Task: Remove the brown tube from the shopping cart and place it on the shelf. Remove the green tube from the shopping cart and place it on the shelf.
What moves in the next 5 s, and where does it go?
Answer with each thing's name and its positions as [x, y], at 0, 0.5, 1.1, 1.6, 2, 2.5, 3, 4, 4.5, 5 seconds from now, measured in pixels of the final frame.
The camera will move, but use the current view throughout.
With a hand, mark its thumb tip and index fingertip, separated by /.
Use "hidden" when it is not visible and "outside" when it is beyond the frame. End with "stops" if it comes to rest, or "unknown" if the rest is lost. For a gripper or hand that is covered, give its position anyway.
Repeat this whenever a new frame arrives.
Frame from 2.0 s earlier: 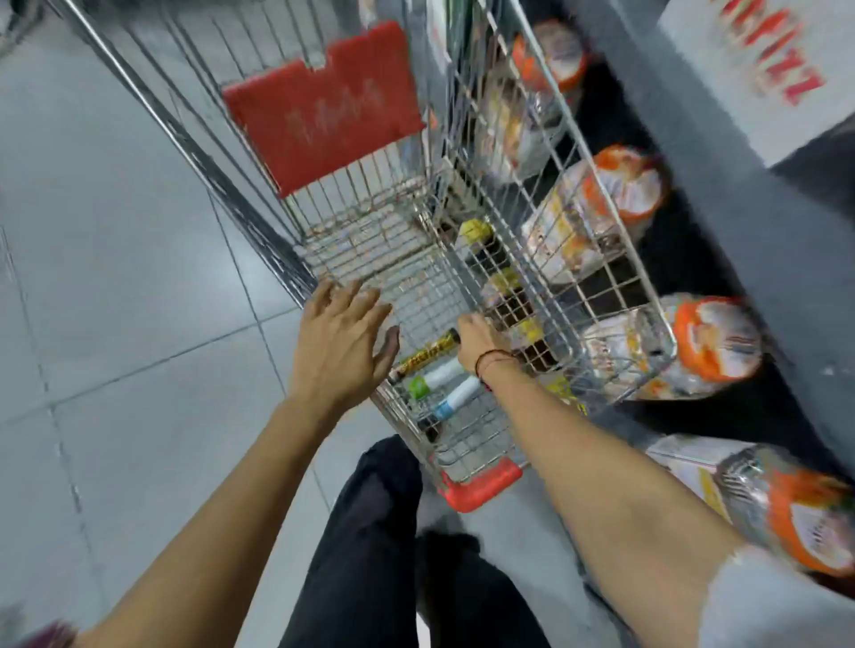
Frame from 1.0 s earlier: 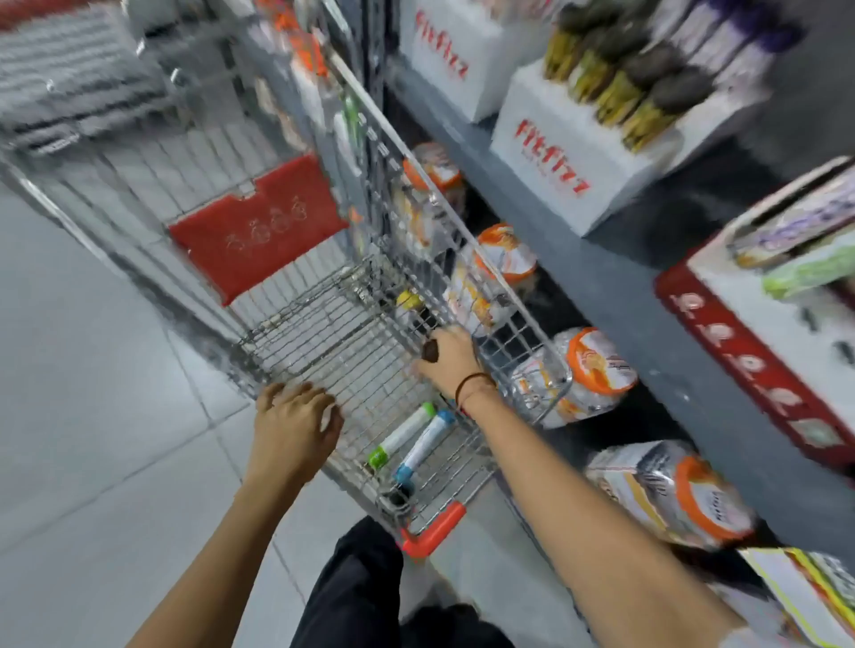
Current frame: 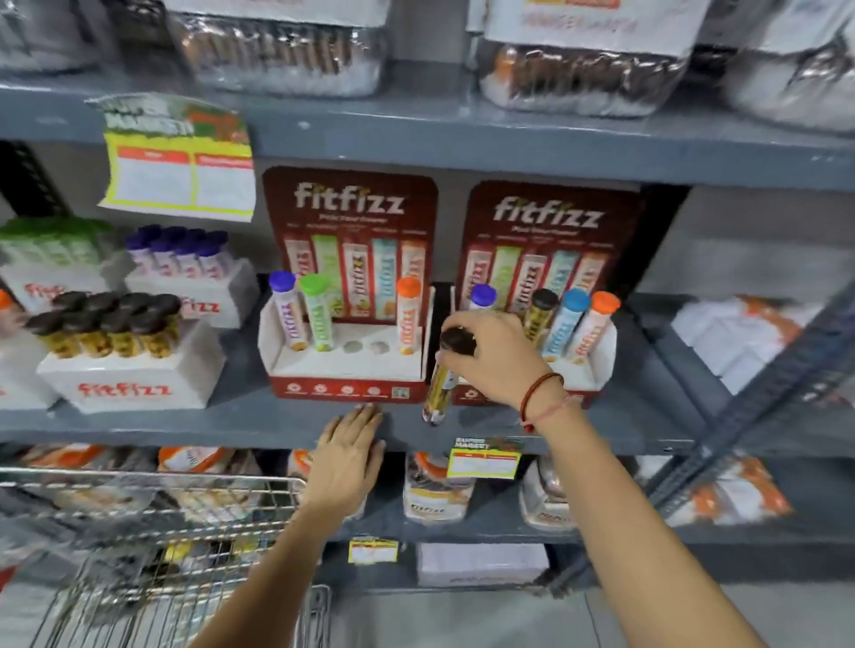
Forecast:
brown tube with dark cap: [445, 377] [441, 357] [355, 306] [348, 307] [348, 315] stops
green tube with green cap: outside outside outside outside outside outside outside outside [235, 577] [376, 412]
left hand: [381, 434]/[371, 425] [381, 437]/[377, 421] [345, 434]/[338, 417] [343, 433]/[338, 418] [344, 435]/[339, 419] [249, 469]/[240, 441] outside outside outside [316, 433]/[318, 414]
right hand: [439, 350]/[438, 335] [447, 338]/[438, 326] [357, 275]/[358, 261] [339, 278]/[343, 258] [334, 295]/[339, 270] [287, 341]/[289, 328] [215, 610]/[217, 617] [246, 625]/[234, 635] [249, 547]/[226, 557] [397, 382]/[368, 375]

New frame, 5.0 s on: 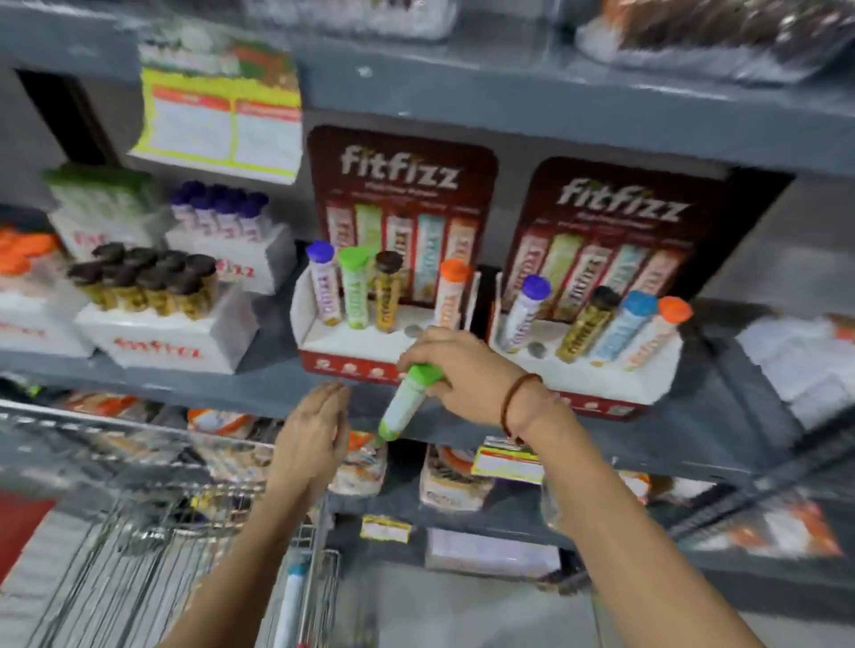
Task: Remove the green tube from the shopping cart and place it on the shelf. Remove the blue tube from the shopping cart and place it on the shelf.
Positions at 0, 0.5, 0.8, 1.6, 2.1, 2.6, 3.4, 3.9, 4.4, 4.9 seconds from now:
green tube with green cap: [406, 402] [534, 368] [561, 356] [566, 316] [558, 321] hidden hidden hidden hidden hidden
blue tube with blue cap: [291, 605] [291, 605] [291, 605] [291, 605] [291, 605] [291, 605] [291, 605] [291, 605] [267, 637] [247, 524]
left hand: [342, 415]/[345, 395] [460, 453]/[458, 417] [463, 452]/[460, 413] [470, 454]/[462, 410] [467, 457]/[462, 411] [412, 437]/[405, 404] outside outside outside [188, 637]/[184, 615]
right hand: [432, 375]/[402, 362] [545, 339]/[539, 310] [545, 306]/[551, 298] [571, 281]/[586, 259] [555, 299]/[569, 267] [509, 294]/[513, 282] [254, 589]/[256, 587] [274, 589]/[297, 561] [255, 602]/[271, 579] [248, 511]/[256, 491]

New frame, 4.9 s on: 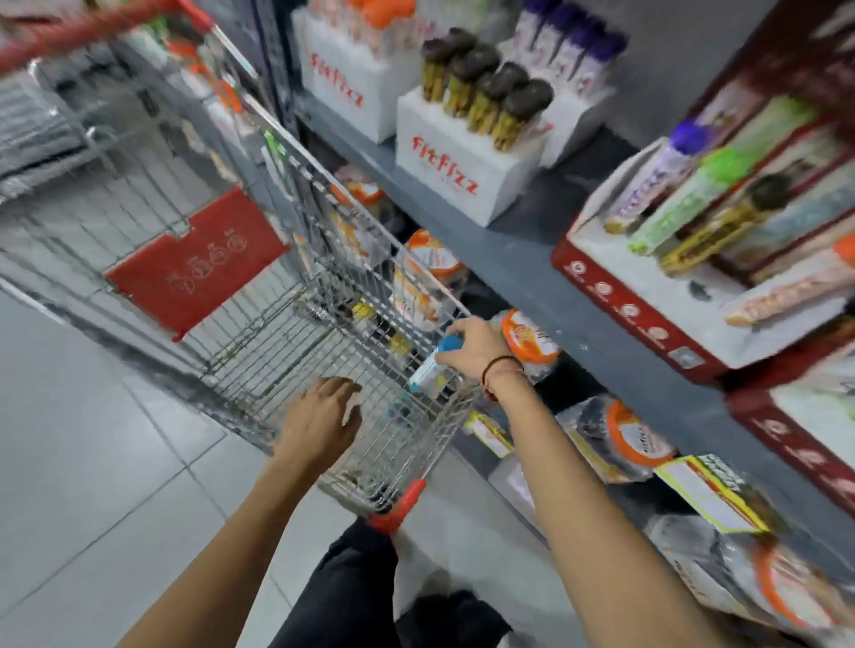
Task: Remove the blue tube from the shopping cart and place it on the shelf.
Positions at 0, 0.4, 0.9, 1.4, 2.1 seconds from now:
blue tube with blue cap: [433, 365] [646, 358] outside [852, 344] [823, 266]
left hand: [351, 412]/[354, 395] [534, 361]/[540, 332] [592, 382]/[603, 347] [592, 383]/[610, 344] [584, 380]/[609, 341]
right hand: [435, 355]/[444, 342] [638, 334]/[648, 309] outside/[840, 318] outside/[825, 278] [808, 226]/[818, 201]

